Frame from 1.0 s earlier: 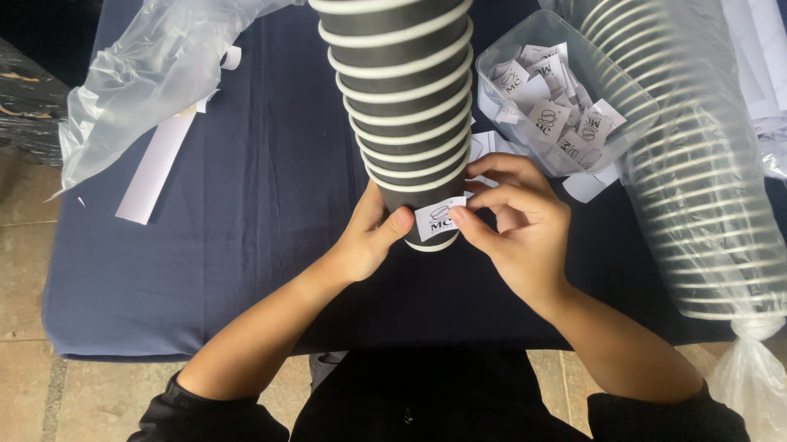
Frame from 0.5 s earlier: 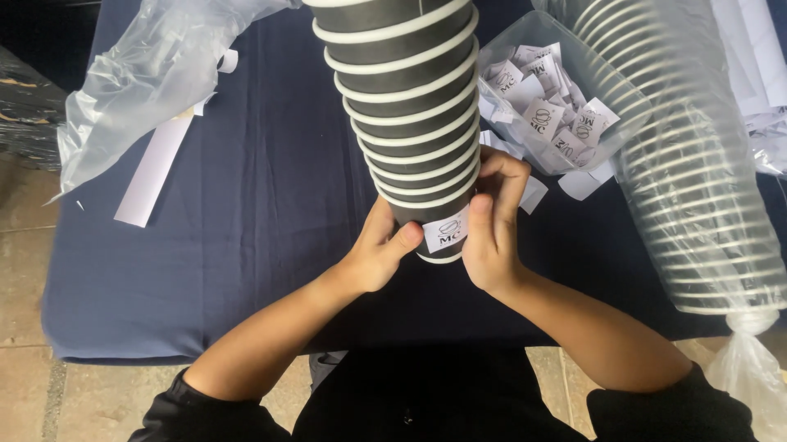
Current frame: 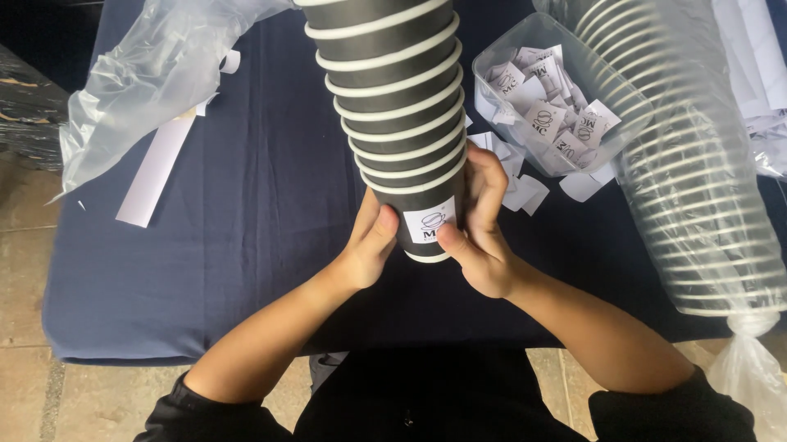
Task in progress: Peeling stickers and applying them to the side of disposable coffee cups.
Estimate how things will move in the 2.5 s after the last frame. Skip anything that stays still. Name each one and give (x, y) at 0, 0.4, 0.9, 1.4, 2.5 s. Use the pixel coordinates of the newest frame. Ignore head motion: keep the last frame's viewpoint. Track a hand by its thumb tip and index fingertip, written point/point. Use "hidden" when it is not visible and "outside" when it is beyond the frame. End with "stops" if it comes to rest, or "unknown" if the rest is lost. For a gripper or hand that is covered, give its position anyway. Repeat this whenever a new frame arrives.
stack of black paper cups: (400, 117) (363, 106) (457, 104) (335, 70) (324, 78)
white MC logo sticker: (430, 221) (420, 209) (397, 185) (376, 164) (372, 166)
bunch of white sticker backing papers: (509, 169) (509, 169) (509, 169) (456, 161) (494, 142)
left hand: (390, 207)/(406, 147) (439, 221)/(388, 135) (423, 198)/(389, 120) (388, 169)/(307, 99) (453, 156)/(463, 123)
right hand: (436, 224)/(469, 145) (456, 187)/(452, 137) (440, 202)/(456, 157) (471, 166)/(459, 161) (519, 163)/(508, 139)

